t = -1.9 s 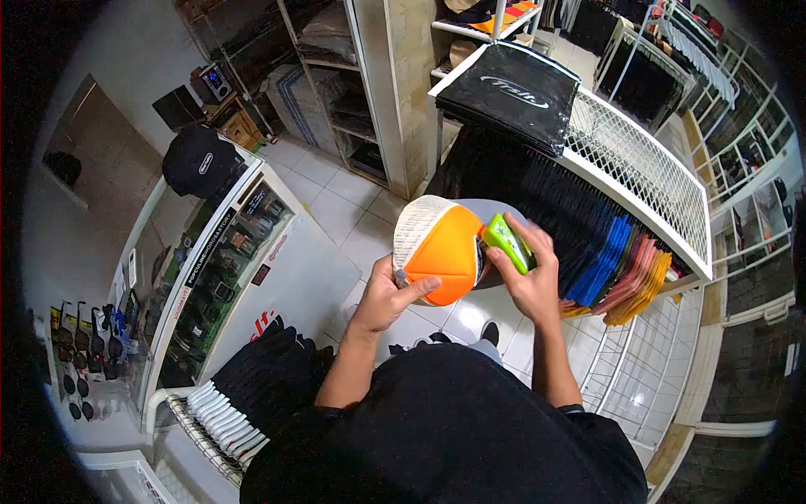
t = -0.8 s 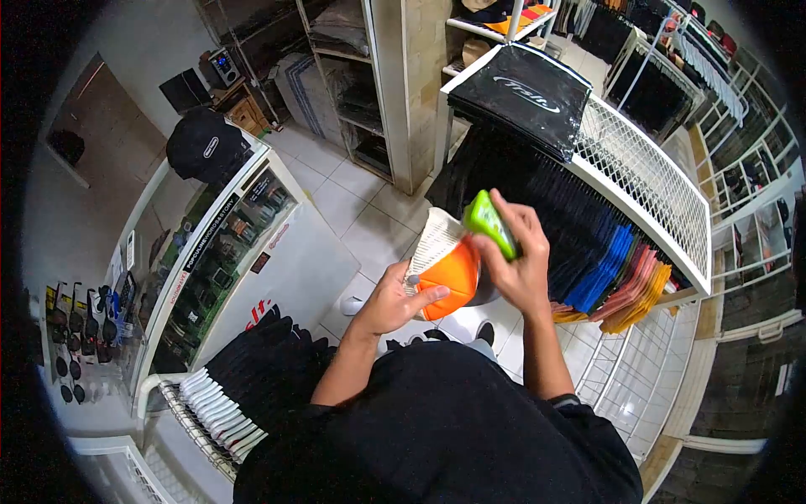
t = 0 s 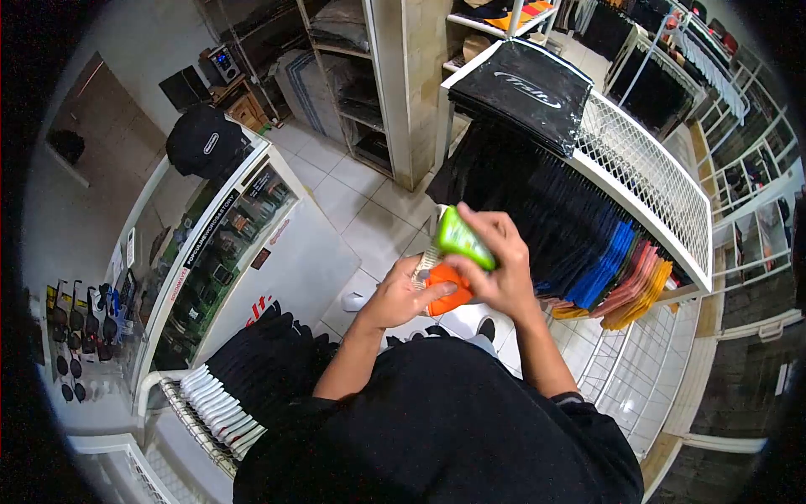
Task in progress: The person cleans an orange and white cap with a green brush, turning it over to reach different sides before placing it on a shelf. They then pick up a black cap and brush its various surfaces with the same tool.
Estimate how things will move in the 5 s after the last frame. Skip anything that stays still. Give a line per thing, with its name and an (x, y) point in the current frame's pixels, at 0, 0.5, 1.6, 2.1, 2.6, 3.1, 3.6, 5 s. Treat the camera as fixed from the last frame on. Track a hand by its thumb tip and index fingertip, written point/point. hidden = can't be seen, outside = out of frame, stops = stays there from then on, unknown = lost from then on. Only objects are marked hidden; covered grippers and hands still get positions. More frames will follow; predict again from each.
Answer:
orange and white cap with grey brim: (443, 277) (451, 246) (432, 270) (421, 263) (427, 250) (413, 254) (444, 288) (436, 240)
green brush: (463, 239) (517, 230) (460, 217) (446, 250) (446, 267) (462, 250) (472, 217) (507, 228)
left hand: (454, 289)/(458, 266) (436, 287)/(440, 261) (436, 288)/(443, 256) (420, 281)/(427, 250) (419, 274)/(428, 242) (409, 273)/(416, 244) (450, 298)/(461, 275) (400, 232)/(416, 212)
right hand: (450, 263)/(461, 211) (502, 238)/(519, 207) (445, 232)/(459, 188) (433, 267)/(444, 221) (434, 287)/(451, 236) (445, 262)/(470, 220) (456, 230)/(471, 184) (501, 240)/(509, 202)

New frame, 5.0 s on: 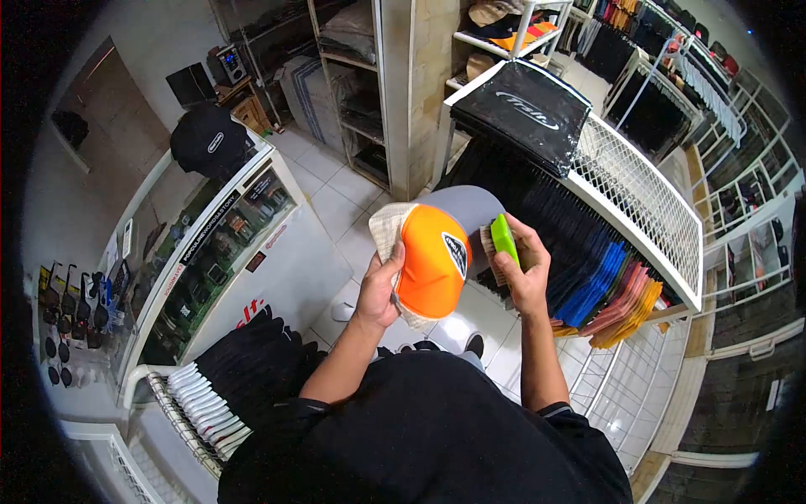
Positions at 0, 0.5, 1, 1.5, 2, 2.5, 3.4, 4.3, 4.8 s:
orange and white cap with grey brim: (432, 252) (428, 256) (428, 258) (425, 272) (424, 257) (428, 257) (444, 242) (431, 246) (423, 276)
green brush: (501, 243) (470, 263) (469, 259) (462, 257) (463, 279) (471, 273) (517, 230) (493, 234) (468, 250)
left hand: (398, 242)/(414, 225) (406, 258)/(419, 238) (420, 270)/(422, 243) (435, 281)/(432, 266) (417, 260)/(418, 241) (414, 255)/(418, 237) (431, 291)/(465, 269) (413, 259)/(416, 251) (406, 265)/(412, 247)
right hand: (495, 255)/(504, 219) (453, 281)/(477, 238) (452, 278)/(476, 235) (453, 273)/(465, 233) (448, 291)/(473, 256) (457, 283)/(482, 252) (490, 233)/(500, 223) (490, 239)/(479, 215) (453, 266)/(462, 217)

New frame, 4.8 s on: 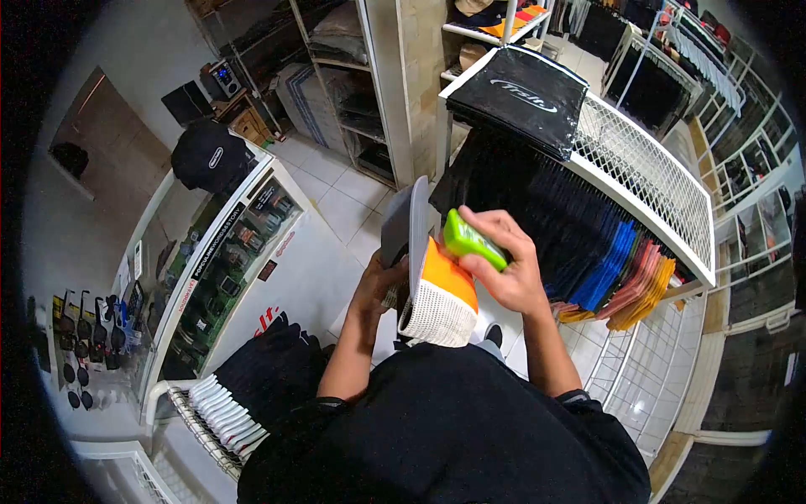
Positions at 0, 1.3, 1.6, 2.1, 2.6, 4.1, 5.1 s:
orange and white cap with grey brim: (432, 271) (447, 252) (446, 251) (476, 238) (444, 235) (448, 257) (434, 257)
green brush: (472, 242) (470, 208) (468, 204) (439, 240) (481, 216) (468, 221) (459, 223)
left hand: (413, 262)/(418, 243) (438, 269)/(436, 256) (435, 275)/(433, 245) (433, 270)/(435, 249) (430, 256)/(423, 232) (428, 251)/(431, 249) (418, 247)/(420, 254)
right hand: (459, 259)/(464, 209) (459, 210)/(482, 172) (457, 206)/(483, 170) (427, 245)/(448, 198) (464, 226)/(486, 181) (452, 240)/(456, 205) (450, 242)/(453, 206)

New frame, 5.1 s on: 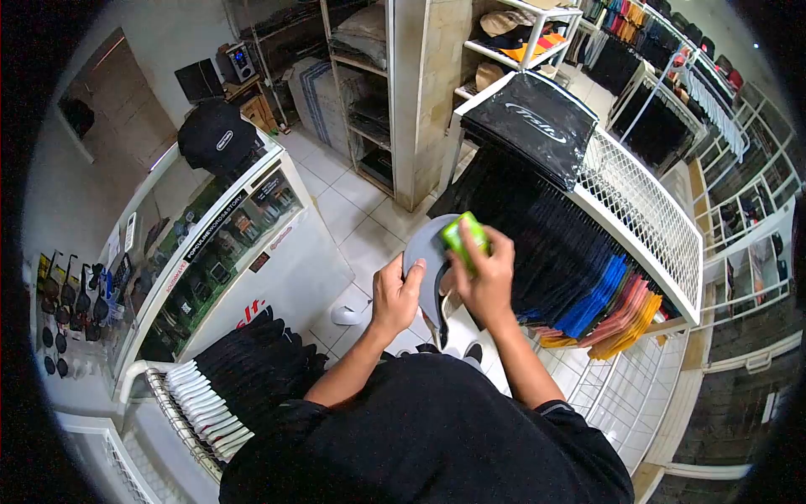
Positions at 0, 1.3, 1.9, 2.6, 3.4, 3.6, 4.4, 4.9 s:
orange and white cap with grey brim: (436, 271) (485, 310) (538, 289) (569, 280) (497, 110) (495, 98) (508, 92) (550, 161)
green brush: (465, 241) (525, 267) (585, 269) (596, 245) (512, 115) (506, 110) (547, 91) (565, 141)
left hand: (422, 259)/(422, 266) (463, 323)/(460, 317) (515, 330)/(493, 300) (542, 298)/(523, 281) (483, 122)/(470, 134) (469, 104)/(462, 114) (482, 100)/(475, 98) (537, 171)/(529, 166)
right hand: (453, 258)/(461, 223) (514, 281)/(523, 247) (585, 277)/(575, 242) (588, 263)/(591, 219) (509, 130)/(512, 95) (502, 125)/(505, 91) (541, 83)/(559, 65) (556, 141)/(575, 126)

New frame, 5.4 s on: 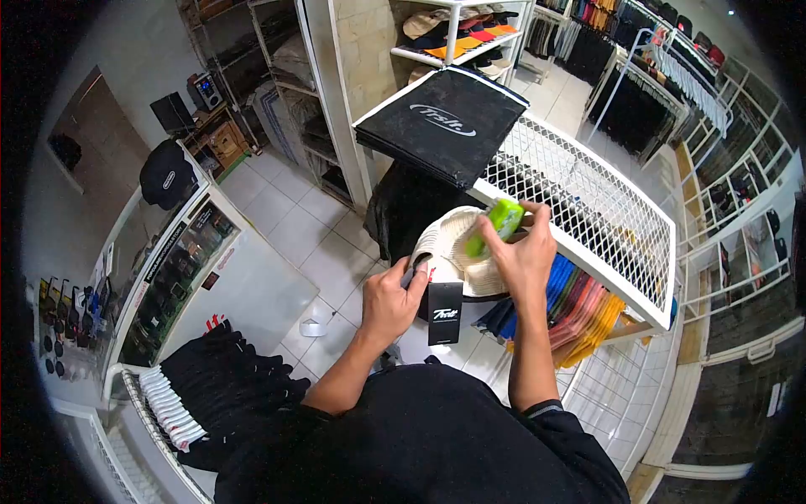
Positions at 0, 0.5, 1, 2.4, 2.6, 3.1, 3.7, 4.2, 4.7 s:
orange and white cap with grey brim: (460, 255) (425, 275) (323, 265) (229, 256) (205, 258) (217, 274) (250, 309) (245, 292) (255, 307)
green brush: (496, 226) (449, 246) (364, 222) (274, 202) (242, 249) (243, 254) (206, 270) (241, 243) (232, 265)
left hand: (426, 271)/(419, 263) (403, 297)/(394, 286) (294, 287)/(289, 280) (208, 279)/(206, 276) (192, 279)/(196, 277) (177, 294)/(200, 262) (229, 304)/(230, 275) (231, 312)/(231, 276) (235, 316)/(239, 281)
right hand: (483, 220)/(520, 208) (437, 242)/(476, 222) (345, 218)/(389, 197) (258, 200)/(293, 177) (234, 248)/(244, 225) (233, 266)/(241, 232) (204, 285)/(207, 249) (232, 249)/(252, 230) (222, 272)/(243, 247)

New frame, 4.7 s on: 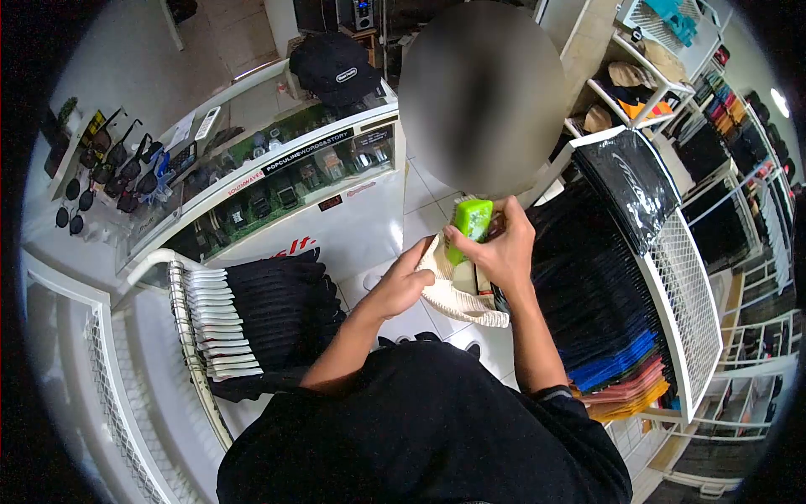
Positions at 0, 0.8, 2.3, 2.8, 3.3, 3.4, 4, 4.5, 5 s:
orange and white cap with grey brim: (460, 280) (458, 260) (469, 275) (476, 232) (461, 242) (472, 243) (457, 248) (460, 240) (471, 233)
green brush: (469, 228) (504, 217) (544, 213) (600, 215) (489, 201) (515, 189) (482, 207) (490, 213) (510, 217)
left hand: (429, 279)/(443, 241) (425, 273)/(442, 239) (455, 248)/(452, 232) (415, 233)/(420, 219) (445, 238)/(446, 218) (442, 241)/(443, 222) (442, 243)/(443, 222) (436, 238)/(437, 219) (444, 219)/(441, 206)
right hand: (452, 228)/(491, 216) (490, 212)/(521, 214) (528, 216)/(547, 190) (612, 207)/(611, 192) (477, 197)/(515, 165) (504, 183)/(537, 161) (477, 197)/(502, 177) (480, 223)/(494, 190) (500, 227)/(516, 196)

